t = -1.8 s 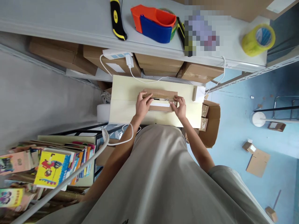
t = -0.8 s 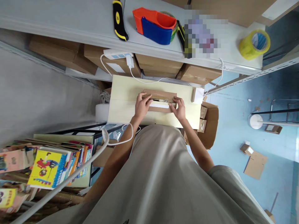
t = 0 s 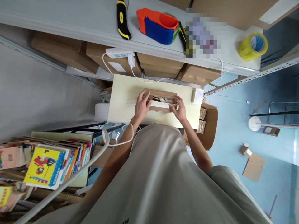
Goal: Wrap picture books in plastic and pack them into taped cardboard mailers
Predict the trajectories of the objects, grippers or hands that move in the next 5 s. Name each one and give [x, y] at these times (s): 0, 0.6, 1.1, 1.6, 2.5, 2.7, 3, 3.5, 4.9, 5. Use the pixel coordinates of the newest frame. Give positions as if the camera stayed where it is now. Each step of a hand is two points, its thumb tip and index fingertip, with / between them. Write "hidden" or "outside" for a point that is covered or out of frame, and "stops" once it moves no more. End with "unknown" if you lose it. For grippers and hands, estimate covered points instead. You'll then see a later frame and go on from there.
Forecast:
deep open cardboard box: [160, 100] [161, 99] [161, 99] [161, 99] [136, 93] [114, 86] [88, 100] [50, 138] [13, 180] [13, 180]
white and green picture book: hidden [156, 97] [156, 95] [154, 96] [160, 99] [162, 100] [144, 100] [147, 100] stops
left hand: [153, 100]/[150, 93] [152, 107]/[157, 100] [156, 104]/[157, 99] [157, 100]/[159, 101] [108, 94]/[108, 98] [74, 96]/[79, 100] [47, 124]/[59, 135] outside/[24, 189] outside outside
right hand: [170, 105]/[173, 98] [154, 104]/[164, 94] [160, 96]/[168, 91] [161, 101]/[161, 99] unknown

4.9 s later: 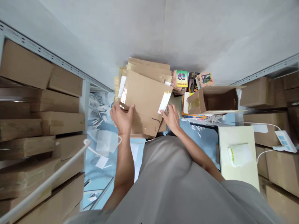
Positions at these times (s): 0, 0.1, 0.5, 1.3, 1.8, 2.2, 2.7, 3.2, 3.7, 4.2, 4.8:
cardboard mailer with white labels and yellow tape: hidden hidden hidden hidden hidden hidden hidden hidden [161, 119] [164, 118] [160, 109]
bunch of flattened cardboard mailers: [144, 101] [143, 97] [141, 95] [139, 87] [155, 98] [159, 106] [151, 103] [150, 100] [152, 100] [149, 100] [147, 84]
left hand: [133, 105]/[121, 99] [131, 100]/[119, 95] [129, 100]/[119, 96] [131, 100]/[121, 93] [157, 121]/[148, 113] [155, 134]/[151, 125] [145, 134]/[141, 124] [145, 125]/[144, 110] [146, 128]/[144, 110] [150, 119]/[148, 107] [133, 112]/[128, 97]
right hand: [161, 109]/[164, 105] [161, 102]/[163, 98] [161, 111]/[165, 105] [173, 122]/[171, 119] [177, 141]/[174, 139] [178, 147]/[174, 147] [170, 145]/[167, 146] [152, 139]/[150, 140] [158, 123]/[158, 122] [165, 123]/[165, 125] [173, 127]/[170, 123]

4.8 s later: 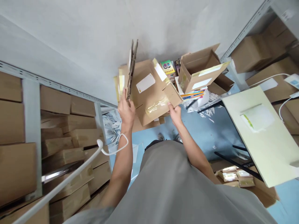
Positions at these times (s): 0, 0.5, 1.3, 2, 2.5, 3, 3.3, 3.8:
cardboard mailer with white labels and yellow tape: [152, 90] [164, 87] [211, 92] [254, 136] [293, 121] [287, 124] [289, 124] outside
bunch of flattened cardboard mailers: [131, 70] [124, 73] [140, 84] [169, 86] hidden hidden hidden hidden
left hand: [131, 100]/[123, 89] [128, 95]/[124, 85] [162, 108]/[168, 97] [235, 111]/[236, 104] [280, 96]/[274, 96] [289, 108]/[278, 107] [283, 111]/[285, 109] [291, 126]/[296, 122]
right hand: [168, 101]/[166, 103] [184, 107]/[182, 108] [230, 129]/[231, 124] [293, 160]/[278, 158] outside outside/[292, 134] outside unknown

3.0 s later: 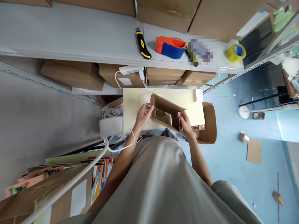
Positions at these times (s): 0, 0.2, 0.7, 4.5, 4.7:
white and green picture book: [146, 99] [146, 99] [146, 99] [148, 101] [143, 89]
cardboard mailer with white labels and yellow tape: [167, 113] [168, 112] [182, 106] [179, 104] [179, 104]
left hand: [154, 106]/[151, 104] [155, 108]/[155, 102] [171, 110]/[168, 100] [150, 105]/[145, 102] [152, 96]/[143, 94]
right hand: [178, 114]/[177, 112] [183, 108]/[182, 108] unknown

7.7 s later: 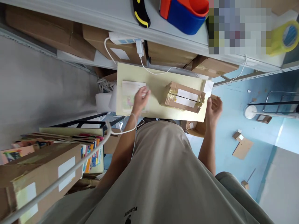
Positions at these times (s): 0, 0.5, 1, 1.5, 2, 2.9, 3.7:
cardboard mailer with white labels and yellow tape: [185, 98] [186, 96] [180, 102] [174, 113] [154, 155] stops
left hand: [151, 91]/[147, 87] [167, 97]/[164, 95] [164, 113]/[162, 107] [152, 131]/[153, 126] [137, 154]/[139, 153] [140, 169]/[141, 168] [111, 205]/[103, 200]
right hand: [208, 99]/[210, 95] [204, 107]/[203, 105] [187, 115]/[189, 115] [178, 125]/[181, 117] [140, 160]/[142, 153] [139, 164]/[141, 163] [115, 197]/[118, 196]

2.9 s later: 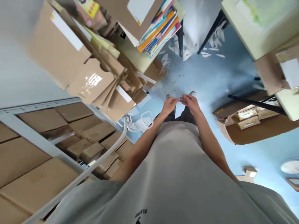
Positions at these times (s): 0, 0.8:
left hand: [175, 100]/[178, 101] [129, 105]/[126, 94]
right hand: [181, 94]/[181, 96] [140, 100]/[143, 102]

